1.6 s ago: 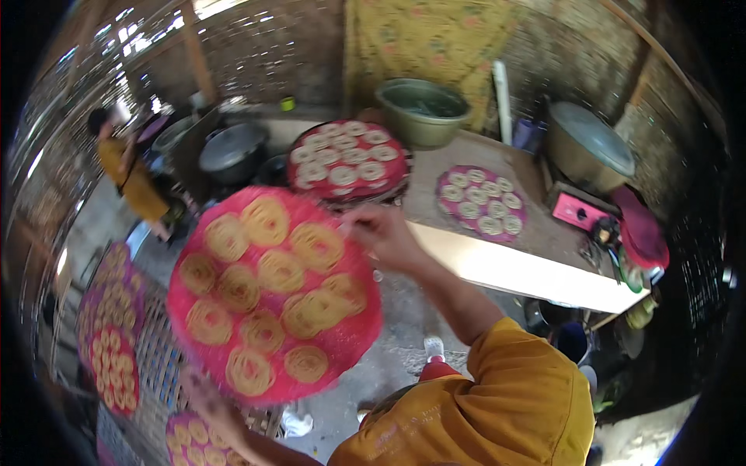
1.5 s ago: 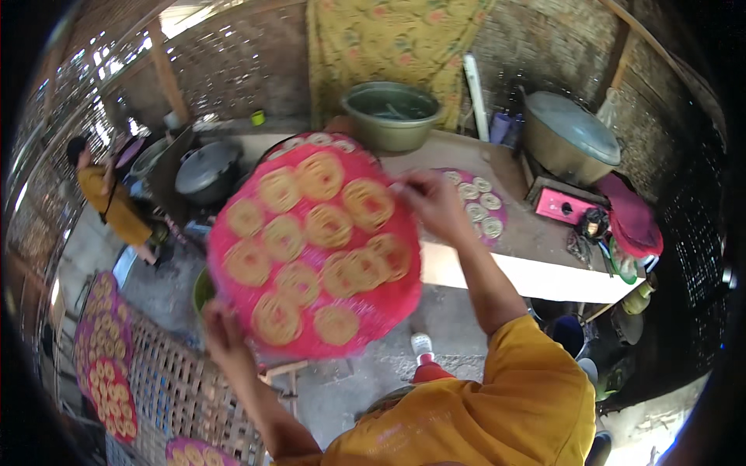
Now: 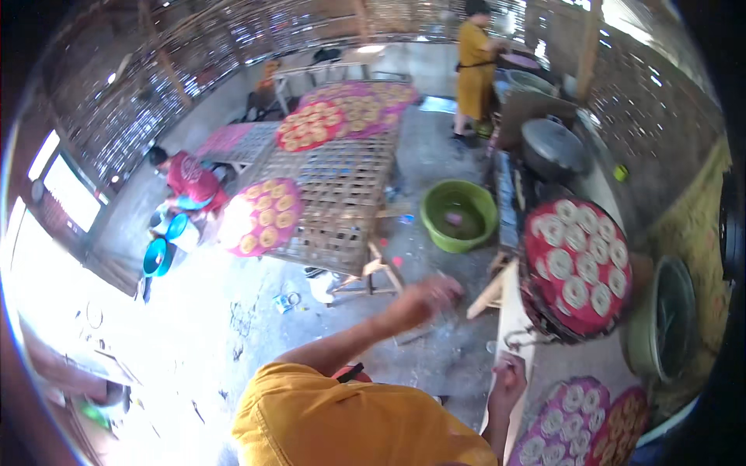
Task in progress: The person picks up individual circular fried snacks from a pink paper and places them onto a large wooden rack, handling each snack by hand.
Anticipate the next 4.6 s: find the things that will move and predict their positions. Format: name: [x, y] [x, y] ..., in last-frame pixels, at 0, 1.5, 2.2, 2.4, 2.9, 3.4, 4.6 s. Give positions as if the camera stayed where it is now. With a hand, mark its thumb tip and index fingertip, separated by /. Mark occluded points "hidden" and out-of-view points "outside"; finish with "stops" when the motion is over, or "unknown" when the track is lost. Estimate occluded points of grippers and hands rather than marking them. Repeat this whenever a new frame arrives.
purple round mesh sheet: [261, 217] [240, 203] [273, 203] [269, 201] [259, 200] [255, 188] [287, 207]
left hand: [446, 297]/[455, 287] [234, 216]/[234, 216] [278, 217]/[280, 217] [280, 218]/[281, 218] [274, 213]/[277, 212] [263, 225]/[267, 220] [290, 203]/[294, 202]
right hand: [501, 365]/[502, 357] [308, 220]/[315, 223] [329, 226]/[334, 215] [276, 263]/[277, 245] [288, 232]/[291, 237] [295, 184]/[305, 195] [354, 240]/[358, 240]

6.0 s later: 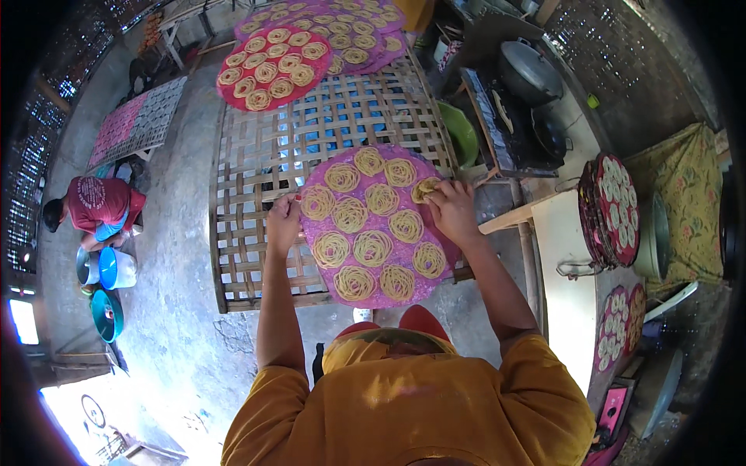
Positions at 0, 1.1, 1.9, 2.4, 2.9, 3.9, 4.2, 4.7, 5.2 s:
purple round mesh sheet: [375, 225] [382, 234] [375, 224] [381, 222] [317, 105] [297, 124] stops
yellow coiled snack: [428, 190] [404, 151] [439, 229] [436, 225] [379, 85] [336, 95] stops
left hand: [296, 200]/[301, 198] [298, 210]/[300, 209] [293, 198]/[296, 199] [296, 196]/[300, 195] [225, 153]/[228, 149] [335, 248]/[325, 239] [330, 248]/[319, 241] [334, 190]/[323, 177] [343, 188]/[333, 180]
right hand: [430, 204]/[430, 196] [411, 130]/[410, 139] [459, 219]/[460, 211] [457, 204]/[462, 204] [362, 17]/[366, 15] [366, 216]/[359, 208] [353, 197]/[345, 192] [359, 165]/[359, 163] [371, 172]/[367, 164]

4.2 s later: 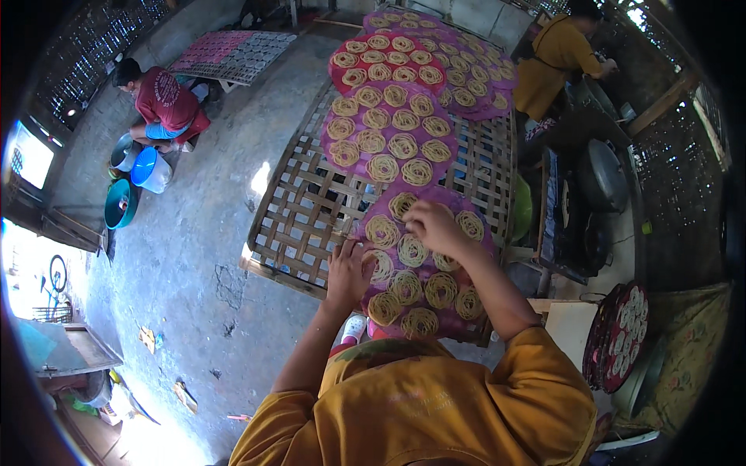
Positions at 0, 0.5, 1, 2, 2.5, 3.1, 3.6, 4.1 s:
yellow coiled snack: [439, 218] [439, 218] [440, 222] [432, 129] stops
yellow coiled snack: [403, 206] [403, 206] [410, 213] [373, 143] [374, 145] [344, 133] [360, 134] [385, 136]
yellow coiled snack: [402, 146] [402, 146] [402, 146] [405, 146] [413, 204] stops
yellow coiled snack: [382, 168] [382, 168] [382, 168] [382, 168] [382, 168] [380, 169] [454, 199] hidden
left hand: [371, 260]/[364, 248] [399, 211]/[395, 194] [407, 213]/[402, 201] [364, 147]/[359, 134] [369, 141]/[357, 132] [337, 130]/[337, 128] [343, 116]/[353, 112] [370, 133]/[379, 129]
right hand: [413, 225]/[408, 217] [431, 200]/[431, 197] [440, 212]/[440, 203] [409, 154]/[415, 154] [418, 194]/[417, 177] [383, 168]/[384, 155] [460, 190]/[460, 174] [418, 155]/[408, 146]

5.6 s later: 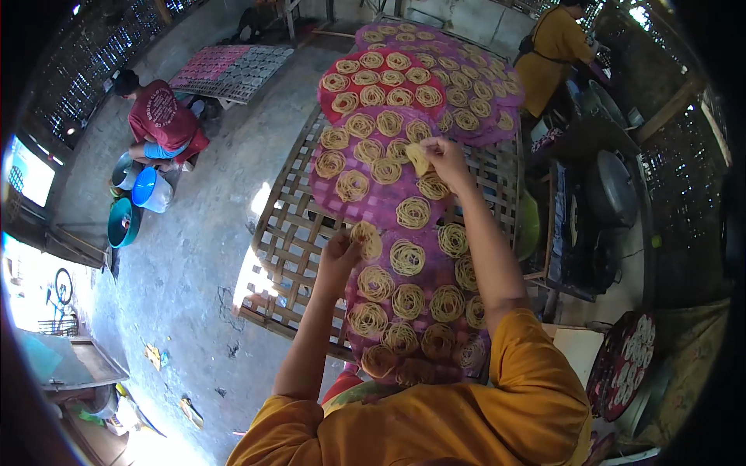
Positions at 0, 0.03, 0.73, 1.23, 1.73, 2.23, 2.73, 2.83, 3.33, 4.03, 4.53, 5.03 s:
yellow coiled snack: [417, 158] [413, 160] [445, 248] [438, 269] stops
yellow coiled snack: [453, 240] [453, 240] [453, 240] [464, 271] [469, 271] [423, 213] [377, 201] stops
yellow coiled snack: [366, 239] [366, 237] [377, 284] stops
yellow coiled snack: [466, 274] [466, 274] [466, 274] [466, 274] [466, 274] [466, 274] [466, 274] [482, 316] [494, 337] [437, 175] stops
yellow coiled snack: [448, 303] [448, 303] [448, 303] [448, 303] [448, 303] [448, 303] [448, 303] [448, 303] [451, 304] [345, 173] [355, 166] [355, 166]
left hand: [359, 239]/[360, 235] [359, 236]/[360, 232] [396, 248]/[395, 235] [389, 250]/[382, 230] [434, 295]/[435, 286] [433, 297]/[428, 284] [436, 295]/[436, 282] [432, 292]/[429, 283] [445, 305]/[446, 281] [346, 171]/[336, 156] [400, 282]/[404, 266] [436, 330]/[440, 320]
right hand: [425, 151]/[426, 144] [421, 152]/[420, 146] [453, 244]/[444, 231] [461, 263]/[456, 252] [481, 267]/[484, 261] [427, 201]/[426, 189] [478, 273]/[474, 260] [488, 293]/[484, 279] [499, 319]/[499, 314] [456, 182]/[456, 168] [479, 332]/[474, 318] [467, 350]/[470, 343]

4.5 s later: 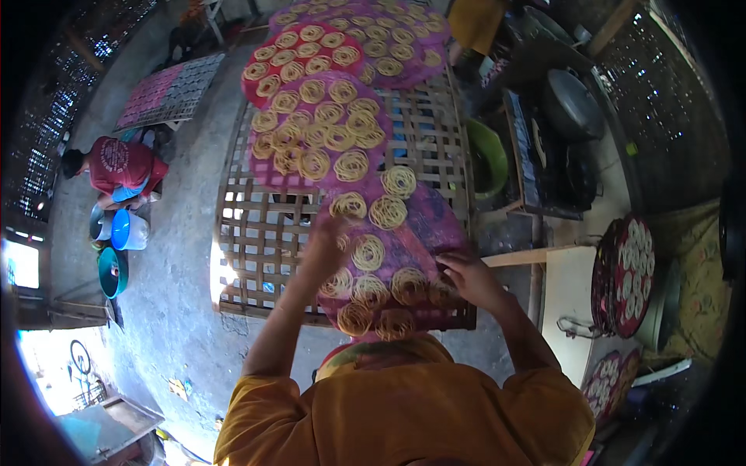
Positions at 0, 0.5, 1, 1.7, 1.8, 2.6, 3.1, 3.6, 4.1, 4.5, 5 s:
purple printed round mesh sheet: [393, 254] [393, 254] [393, 254] [393, 254] [393, 254] [393, 254] [393, 254] [393, 254] [392, 257] [400, 265] [520, 349]
yellow coiled snack: [387, 212] [387, 212] [387, 212] [387, 212] [387, 212] [387, 212] [387, 212] [387, 212] [396, 214] [408, 225] [558, 321]
yellow coiled snack: [349, 209] [349, 209] [349, 209] [349, 209] [349, 209] [349, 209] [349, 209] [349, 209] [357, 207] [372, 213] [553, 299]
yellow coiled snack: [333, 243] [333, 243] [333, 243] [333, 243] [333, 243] [333, 243] [333, 243] [333, 243] [337, 240] [352, 239] [532, 315]
yellow coiled snack: [409, 285] [409, 289] [356, 294] [272, 165] [272, 165] [272, 165] [272, 165] [272, 165] [272, 165] hidden hidden
yellow coiled snack: [442, 290] [443, 299] [459, 320] [366, 116] [350, 101] [350, 130] [350, 130] [350, 130] hidden hidden hidden
yellow coiled snack: [395, 325] [395, 325] [395, 325] [395, 325] [395, 325] [385, 333] [371, 206] [313, 109] hidden hidden hidden
left hand: [356, 235]/[355, 218] [409, 276]/[410, 265] [340, 281]/[338, 272] [261, 169]/[247, 162] [261, 181]/[249, 171] [349, 319]/[344, 300] [328, 321]/[321, 307] [307, 291]/[302, 276] [316, 255]/[315, 252] [319, 244]/[324, 240] [494, 295]/[503, 291]
right hand: [453, 268]/[444, 254] [447, 290]/[448, 282] [476, 307]/[467, 306] [374, 105]/[370, 99] [364, 92]/[362, 88] [389, 336]/[391, 324] [366, 201]/[364, 187] [424, 199]/[430, 183] [447, 240]/[458, 233] [474, 237]/[475, 232] [579, 363]/[582, 355]

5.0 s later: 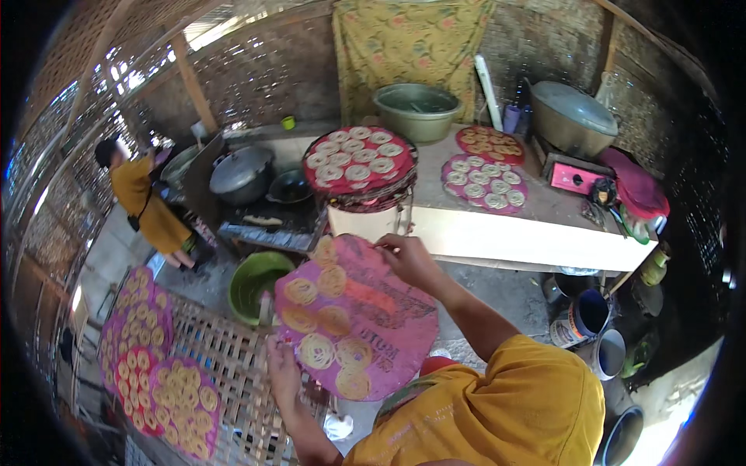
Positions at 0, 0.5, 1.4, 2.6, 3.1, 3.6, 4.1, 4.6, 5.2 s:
red round mesh sheet: [491, 146] [491, 146] [491, 146] [491, 146] [491, 146] [491, 146] [487, 154] [497, 116] [393, 160]
purple printed round mesh sheet: [356, 317] [490, 212] [482, 182] [480, 211] stops
yellow coiled snack: [331, 281] [489, 177] [478, 144] [478, 153] [478, 153] [478, 153] [478, 153] [478, 153] hidden
yellow coiled snack: [300, 291] [471, 168] [464, 138] [466, 150] [466, 150] [466, 150] [466, 150] [466, 150] hidden
yellow coiled snack: [298, 318] [465, 176] [461, 146] [464, 166] [464, 166] [464, 166] [464, 166] [464, 166] hidden
yellow coiled snack: hidden [504, 150] [504, 150] [506, 149] [490, 179] [491, 169] [491, 169] [491, 169] hidden
left hand: [288, 342]/[288, 334] [443, 193]/[443, 192] [445, 164]/[444, 163] [446, 205]/[443, 201] [447, 202]/[446, 196] [449, 189]/[450, 179] [456, 149]/[448, 150] [472, 102]/[471, 102] [342, 183]/[334, 180]
right hand: [384, 251]/[380, 246] [526, 175]/[525, 174] [512, 149]/[511, 148] [505, 151]/[504, 148] [487, 174]/[483, 173] [507, 161]/[504, 160] [515, 159]/[523, 164] [518, 101]/[518, 106] [415, 116]/[411, 122]

